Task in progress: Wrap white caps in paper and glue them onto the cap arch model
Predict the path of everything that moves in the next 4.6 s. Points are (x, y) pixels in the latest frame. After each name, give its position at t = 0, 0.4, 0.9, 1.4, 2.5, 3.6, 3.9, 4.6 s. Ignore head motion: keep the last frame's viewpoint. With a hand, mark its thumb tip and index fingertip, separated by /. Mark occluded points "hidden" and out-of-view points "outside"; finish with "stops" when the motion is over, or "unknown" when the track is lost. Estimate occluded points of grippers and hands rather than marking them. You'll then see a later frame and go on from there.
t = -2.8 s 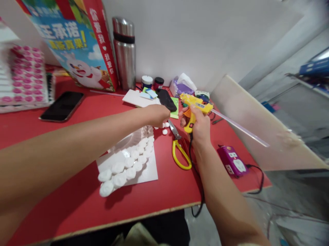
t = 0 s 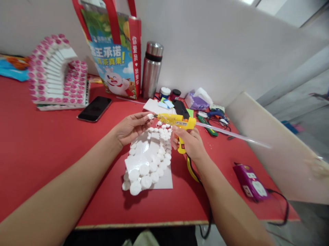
yellow hot glue gun: (178, 123) (178, 123) (179, 123) (179, 123) (182, 121) (185, 120) stops
small white paper-wrapped cap: (151, 116) (151, 117) (151, 117) (150, 115) (150, 118) (146, 132) (146, 132) (141, 131)
left hand: (150, 118)/(151, 114) (150, 119)/(151, 114) (150, 120)/(151, 114) (150, 119)/(149, 113) (148, 120)/(153, 112) (149, 133)/(149, 134) (148, 133)/(148, 134) (147, 135)/(146, 132)
right hand: (172, 126)/(176, 140) (171, 126)/(176, 141) (172, 126)/(177, 140) (172, 126)/(177, 140) (175, 124)/(176, 138) (178, 122)/(177, 136) stops

